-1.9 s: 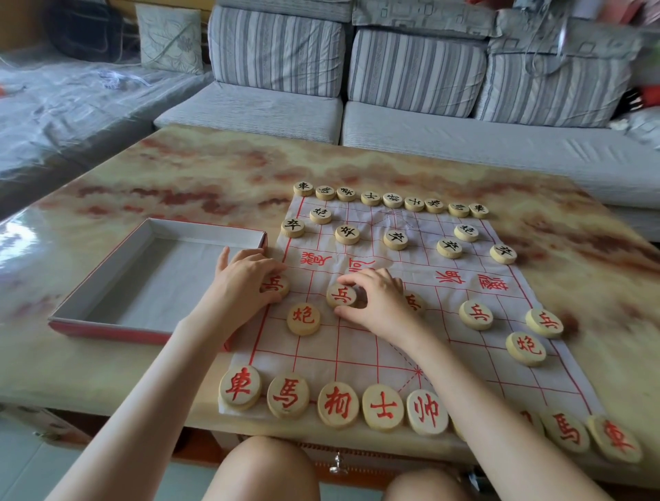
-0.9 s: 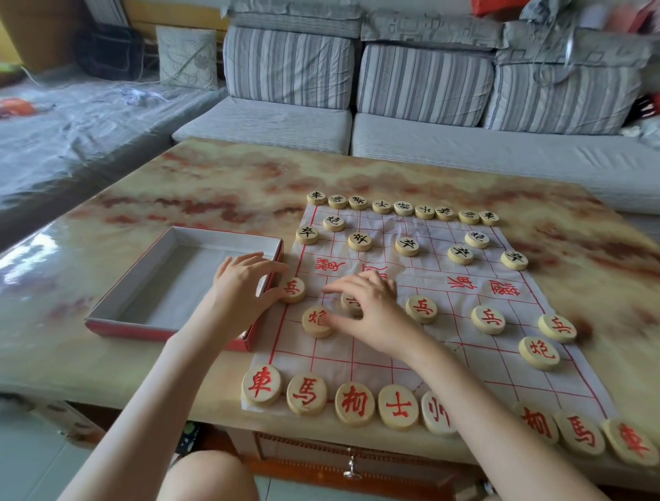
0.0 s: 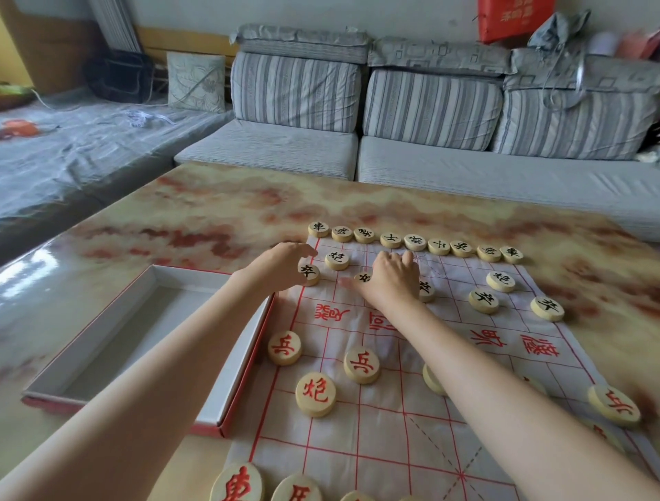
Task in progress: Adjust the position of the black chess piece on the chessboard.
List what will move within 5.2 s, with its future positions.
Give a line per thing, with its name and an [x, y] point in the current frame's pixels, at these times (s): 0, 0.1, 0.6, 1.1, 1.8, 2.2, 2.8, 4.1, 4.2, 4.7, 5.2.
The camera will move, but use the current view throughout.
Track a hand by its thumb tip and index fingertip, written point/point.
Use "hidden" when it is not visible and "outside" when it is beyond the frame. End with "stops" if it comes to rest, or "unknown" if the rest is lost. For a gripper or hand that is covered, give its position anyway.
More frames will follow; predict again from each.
left hand: [305, 277]/[315, 250] [306, 274]/[317, 250] [325, 280]/[308, 260] [313, 282]/[318, 260] [317, 281]/[312, 259] [316, 281]/[312, 262] [325, 278]/[317, 247] [437, 296]/[429, 268] [431, 298]/[435, 266] [440, 294]/[421, 277] [437, 297]/[420, 273]
right hand: [336, 275]/[380, 262] [342, 275]/[382, 263] [375, 284]/[363, 256] [357, 286]/[369, 269] [357, 287]/[370, 267] [355, 286]/[367, 267] [394, 277]/[403, 256] [469, 299]/[488, 289] [471, 306]/[483, 279] [474, 304]/[480, 285] [477, 306]/[484, 285]

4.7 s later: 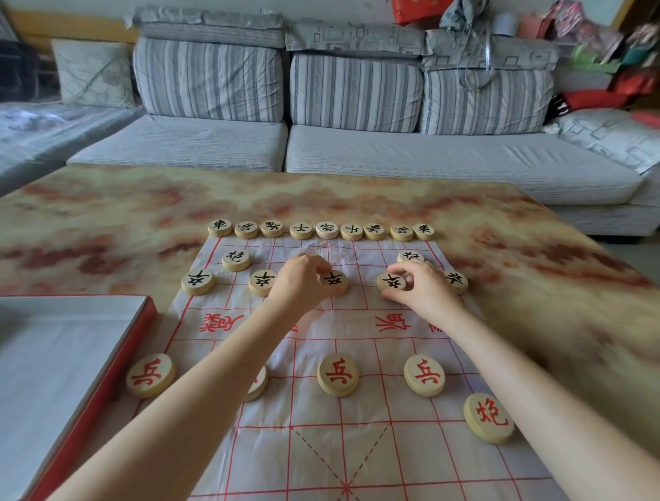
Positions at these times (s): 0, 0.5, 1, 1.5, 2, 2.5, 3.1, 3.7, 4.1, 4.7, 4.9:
left hand: [346, 283]/[328, 267] [342, 286]/[327, 263] [345, 287]/[329, 265] [394, 287]/[398, 270] [385, 293]/[402, 284] [384, 296]/[393, 279] [384, 296]/[401, 280] [307, 251]/[318, 238] [237, 259]/[233, 243] [252, 261]/[241, 243] [250, 269]/[243, 242]
right hand: [381, 289]/[388, 267] [385, 291]/[392, 267] [386, 294]/[393, 267] [451, 287]/[443, 262] [437, 276]/[451, 266] [444, 288]/[452, 267] [447, 290]/[453, 272] [414, 277]/[402, 246] [411, 269]/[405, 245] [402, 265]/[415, 250] [412, 271]/[403, 246]

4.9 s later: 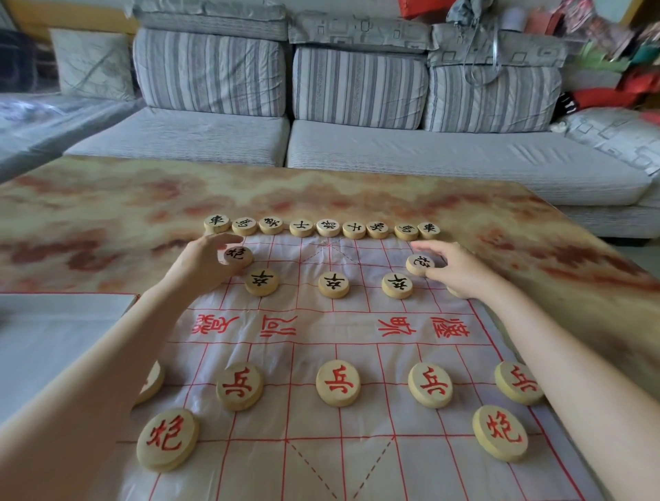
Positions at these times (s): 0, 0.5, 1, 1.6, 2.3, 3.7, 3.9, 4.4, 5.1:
left hand: [247, 267]/[241, 238] [254, 263]/[239, 246] [247, 263]/[246, 250] [239, 269]/[232, 246] [240, 269]/[225, 249] [245, 266]/[236, 238] [247, 265]/[234, 239] [230, 255]/[222, 238] [223, 220]/[228, 202]
right hand: [417, 272]/[408, 245] [405, 268]/[413, 255] [412, 272]/[410, 249] [423, 274]/[407, 250] [373, 252]/[361, 234] [411, 270]/[417, 253] [411, 269]/[416, 253] [384, 245]/[383, 232] [241, 224]/[242, 212]

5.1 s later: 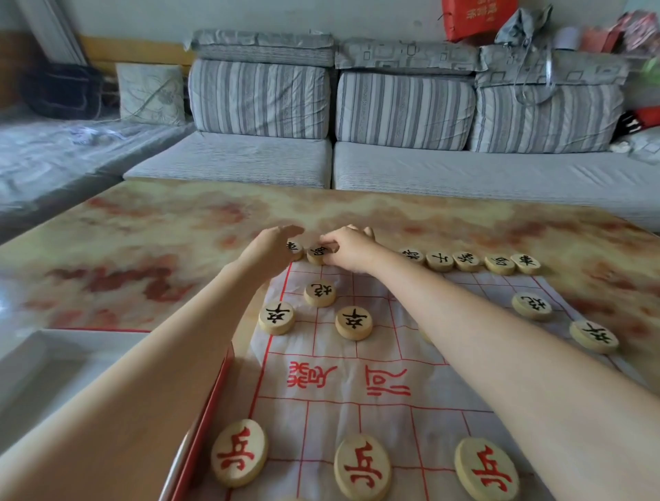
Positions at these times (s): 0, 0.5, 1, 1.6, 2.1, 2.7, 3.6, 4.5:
left hand: [299, 247]/[302, 227] [303, 248]/[292, 240] [298, 257]/[299, 233] [299, 256]/[293, 234] [303, 256]/[289, 236] [338, 252]/[333, 231] [368, 258]/[355, 234] [368, 258]/[361, 237]
right hand: [318, 252]/[316, 239] [311, 254]/[323, 246] [323, 249]/[312, 235] [320, 253]/[318, 233] [317, 254]/[320, 236] [375, 253]/[374, 236] [384, 256]/[368, 242] [365, 255]/[374, 250]

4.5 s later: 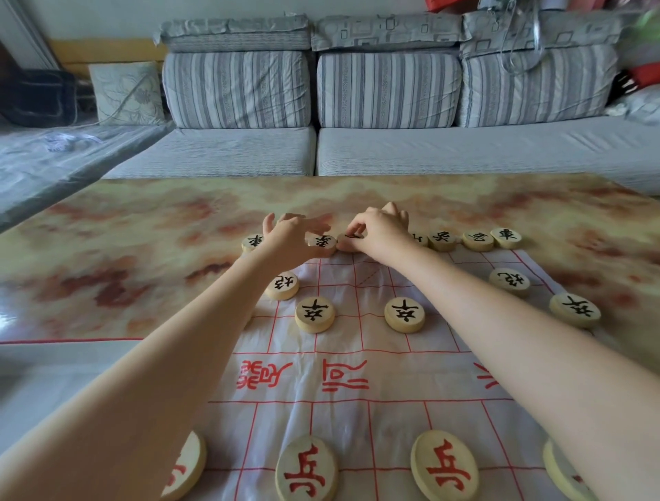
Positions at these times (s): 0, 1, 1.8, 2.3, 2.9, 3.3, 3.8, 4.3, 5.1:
left hand: [336, 245]/[329, 223] [332, 241]/[322, 220] [351, 233]/[348, 211] [382, 238]/[384, 221] [394, 242]/[387, 219] [396, 242]/[381, 220] [393, 245]/[378, 222] [394, 244]/[379, 224] [421, 236]/[418, 215]
right hand: [332, 242]/[344, 236] [338, 245]/[348, 227] [409, 235]/[413, 220] [399, 241]/[404, 232] [398, 244]/[406, 223] [401, 241]/[407, 217] [402, 243]/[405, 222] [404, 241]/[405, 221] [478, 230]/[475, 215]

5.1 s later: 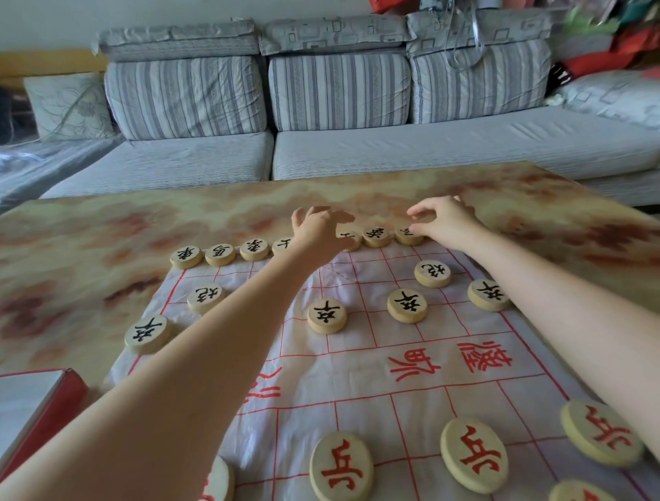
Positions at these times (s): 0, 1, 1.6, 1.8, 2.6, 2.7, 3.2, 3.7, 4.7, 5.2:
left hand: [354, 235]/[352, 214] [393, 234]/[384, 213] [400, 238]/[385, 218] [389, 239]/[385, 221] [391, 236]/[377, 222] [393, 238]/[377, 222] [393, 240]/[375, 224] [396, 240]/[380, 212] [399, 238]/[410, 227] [397, 242]/[411, 229]
right hand: [407, 225]/[405, 210] [403, 239]/[394, 220] [403, 239]/[398, 223] [411, 237]/[397, 224] [403, 238]/[398, 226] [401, 239]/[397, 226] [405, 233]/[400, 222] [427, 225]/[422, 208] [442, 230]/[424, 222] [429, 234]/[429, 219]

